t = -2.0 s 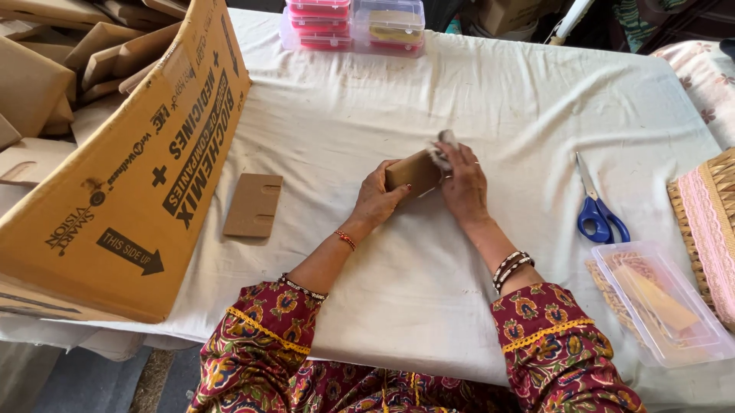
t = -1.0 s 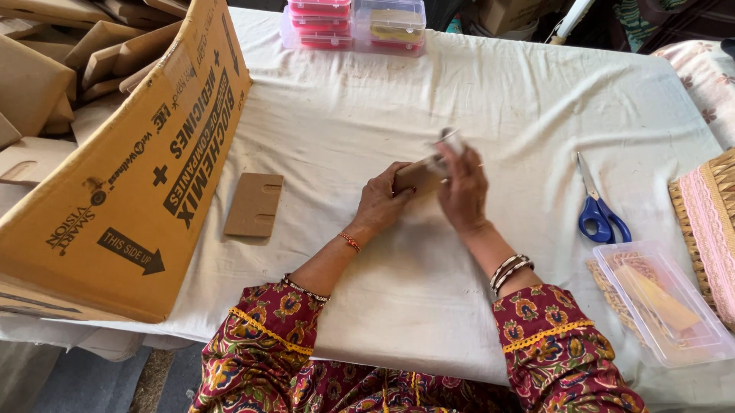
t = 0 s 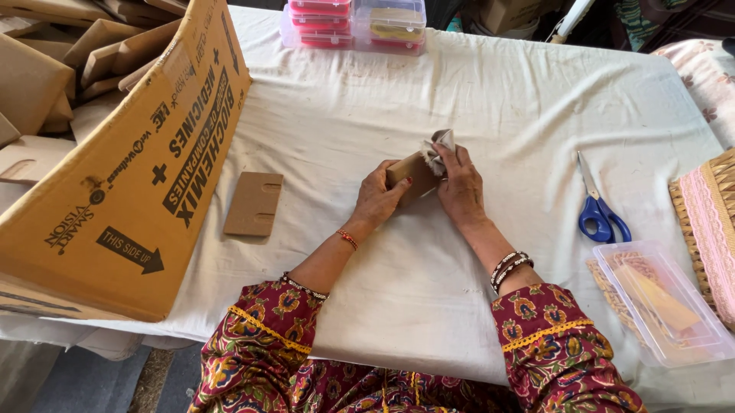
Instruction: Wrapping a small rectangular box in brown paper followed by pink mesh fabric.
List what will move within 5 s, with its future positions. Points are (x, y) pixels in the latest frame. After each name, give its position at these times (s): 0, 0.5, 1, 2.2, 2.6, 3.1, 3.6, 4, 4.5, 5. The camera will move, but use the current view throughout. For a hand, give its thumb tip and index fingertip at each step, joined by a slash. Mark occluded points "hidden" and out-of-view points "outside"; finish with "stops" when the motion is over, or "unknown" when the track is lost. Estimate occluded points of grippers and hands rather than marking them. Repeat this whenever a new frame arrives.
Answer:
small brown rectangular board: (413, 177) (402, 150) (401, 153) (404, 163) (403, 164) (421, 171) (432, 179) (420, 181) (411, 180) (418, 178)
crumpled white cloth rag: (438, 151) (394, 165) (452, 158) (450, 161) (444, 157) (450, 153) (400, 182) (448, 161) (426, 164) (447, 166)
left hand: (411, 179)/(404, 165) (387, 160)/(383, 151) (385, 155)/(385, 149) (404, 165)/(401, 155) (409, 173)/(406, 158) (410, 180)/(398, 166) (403, 194)/(400, 190) (416, 191)/(422, 174) stops
right hand: (450, 177)/(437, 141) (400, 192)/(391, 169) (450, 156)/(450, 145) (443, 159)/(442, 151) (432, 174)/(436, 148) (449, 161)/(443, 147) (400, 191)/(394, 163) (443, 154)/(454, 147) (424, 172)/(422, 155) (442, 161)/(445, 151)

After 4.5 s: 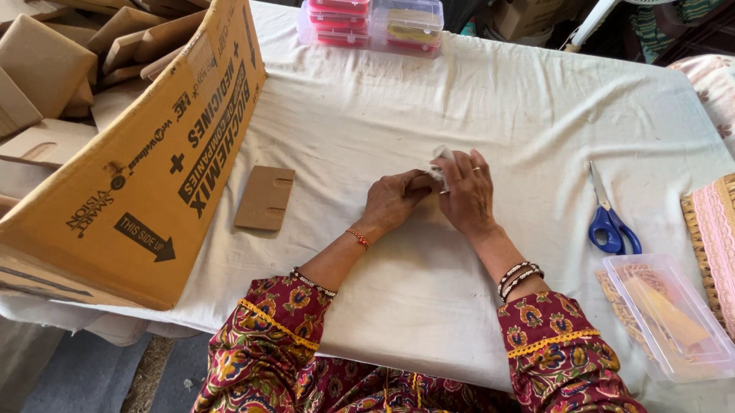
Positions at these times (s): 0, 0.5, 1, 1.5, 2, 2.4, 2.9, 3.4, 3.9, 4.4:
small brown rectangular board: (424, 182) (431, 181) (433, 181) (432, 180) (444, 165) (427, 181) (435, 167) (427, 176) (429, 182) (427, 171)
crumpled white cloth rag: (440, 168) (461, 170) (471, 161) (461, 162) (416, 174) (454, 160) (404, 180) (467, 162) (460, 160) (415, 174)
left hand: (430, 189)/(431, 179) (431, 190)/(433, 177) (428, 191)/(431, 176) (424, 191)/(429, 175) (413, 175)/(417, 161) (418, 174)/(423, 170) (409, 178)/(418, 174) (413, 169)/(419, 166) (419, 174)/(424, 171) (411, 169)/(417, 168)
right hand: (437, 175)/(437, 159) (457, 165)/(460, 156) (474, 154)/(479, 148) (461, 161)/(468, 149) (413, 186)/(417, 160) (448, 167)/(452, 150) (412, 190)/(402, 168) (471, 162)/(473, 145) (453, 168)/(456, 151) (428, 183)/(422, 154)

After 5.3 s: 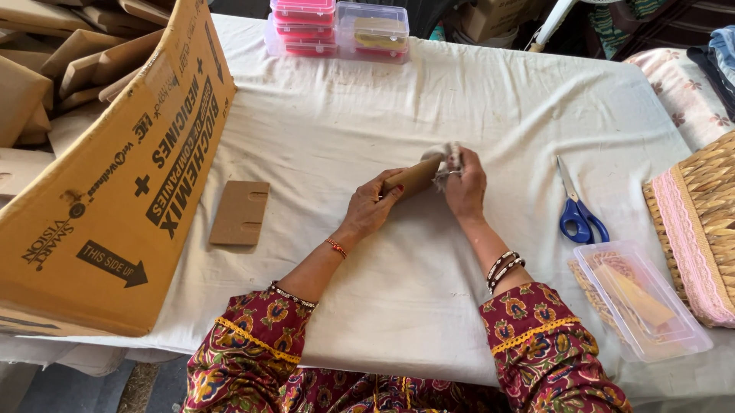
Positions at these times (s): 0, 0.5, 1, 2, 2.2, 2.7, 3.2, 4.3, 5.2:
small brown rectangular board: (412, 179) (406, 163) (400, 176) (394, 182) (394, 181) (399, 179) (419, 177) (405, 175) (403, 170)
crumpled white cloth rag: (447, 163) (384, 185) (438, 174) (435, 177) (435, 176) (440, 178) (471, 154) (439, 176) (428, 173)
left hand: (404, 187)/(407, 175) (381, 177)/(389, 168) (379, 168)/(389, 167) outside (102, 47)/outside (388, 177)/(364, 147) (404, 184)/(404, 166) (396, 171)/(399, 169) (407, 185)/(400, 165)
right hand: (454, 160)/(450, 149) (393, 193)/(383, 165) (436, 160)/(432, 161) (426, 167)/(426, 158) (427, 167)/(426, 159) (432, 166)/(433, 157) (458, 152)/(468, 148) (438, 160)/(431, 149) (424, 167)/(416, 172)

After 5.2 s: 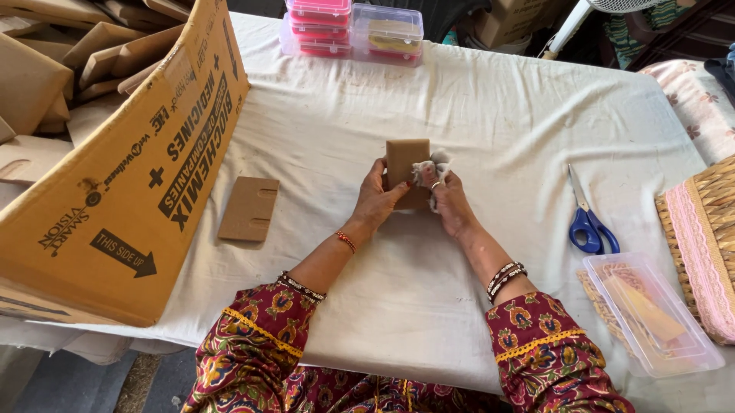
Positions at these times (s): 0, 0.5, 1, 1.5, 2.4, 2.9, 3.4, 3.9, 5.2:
small brown rectangular board: (407, 170) (406, 176) (404, 187) (406, 187) (415, 185) (407, 196) (386, 141) (392, 160) (418, 176)
crumpled white cloth rag: (432, 173) (423, 163) (415, 173) (409, 179) (435, 162) (412, 175) (457, 160) (444, 159) (445, 163)
left hand: (410, 184)/(404, 164) (410, 186)/(403, 173) (418, 196)/(411, 185) (418, 192)/(415, 179) (401, 167)/(416, 172) (397, 165)/(412, 174) (394, 162)/(387, 135) (378, 155)/(377, 140) (419, 193)/(419, 175)
right hand: (427, 166)/(419, 172) (443, 187)/(423, 158) (420, 176)/(417, 164) (410, 179)/(412, 169) (437, 169)/(436, 149) (415, 179)/(414, 156) (459, 158)/(460, 152) (450, 159)/(452, 149) (447, 163)/(439, 161)

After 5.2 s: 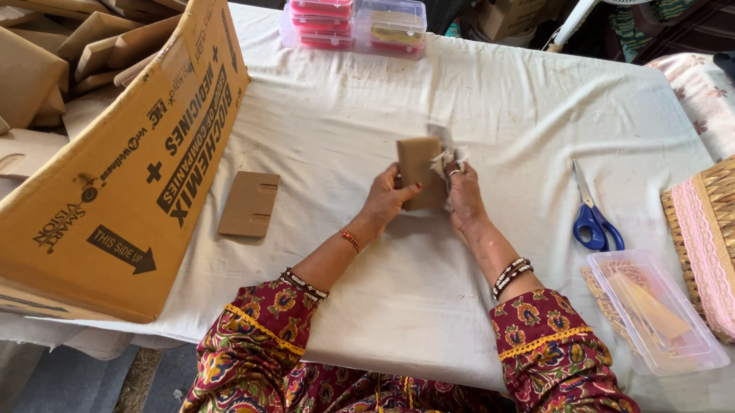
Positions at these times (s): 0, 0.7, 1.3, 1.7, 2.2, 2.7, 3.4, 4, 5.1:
small brown rectangular board: (420, 172) (413, 163) (413, 198) (421, 180) (413, 178) (406, 183) (403, 160) (416, 173) (418, 175)
crumpled white cloth rag: (448, 159) (458, 158) (408, 181) (453, 159) (433, 166) (414, 175) (447, 173) (398, 186) (455, 160)
left hand: (422, 189)/(421, 171) (407, 174)/(401, 165) (407, 194)/(401, 195) (423, 191)/(425, 174) (417, 187)/(424, 168) (416, 191)/(414, 182) (397, 159)/(400, 152) (397, 167)/(408, 171) (403, 164)/(413, 165)
right hand: (450, 159)/(442, 157) (442, 163)/(446, 151) (420, 188)/(404, 165) (458, 153)/(458, 149) (431, 171)/(433, 153) (416, 174)/(414, 159) (446, 155)/(435, 161) (385, 211)/(392, 160) (466, 150)/(466, 149)

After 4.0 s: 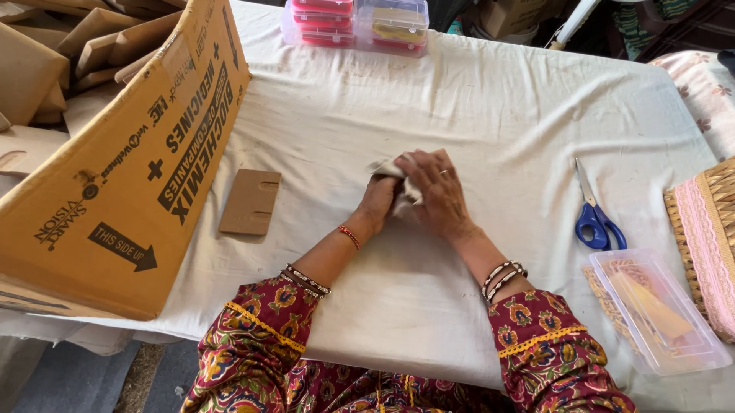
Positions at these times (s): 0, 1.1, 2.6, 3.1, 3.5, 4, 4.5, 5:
small brown rectangular board: (419, 172) (422, 175) (403, 155) (422, 167) (409, 149) (432, 179) (407, 184) (423, 183)
crumpled white cloth rag: (401, 185) (458, 160) (440, 185) (446, 178) (449, 175) (470, 161) (416, 175) (440, 168)
left hand: (401, 167)/(411, 170) (406, 163)/(416, 164) (385, 148)/(391, 138) (421, 186)/(421, 167) (404, 163)/(400, 154) (426, 188)/(421, 179) (422, 199)/(409, 194) (425, 195)/(416, 186)
right hand: (387, 210)/(395, 159) (469, 149)/(470, 148) (448, 154)/(431, 165) (457, 151)/(441, 161) (441, 160)/(437, 163) (462, 151)/(464, 148) (414, 177)/(415, 160) (449, 156)/(452, 148)

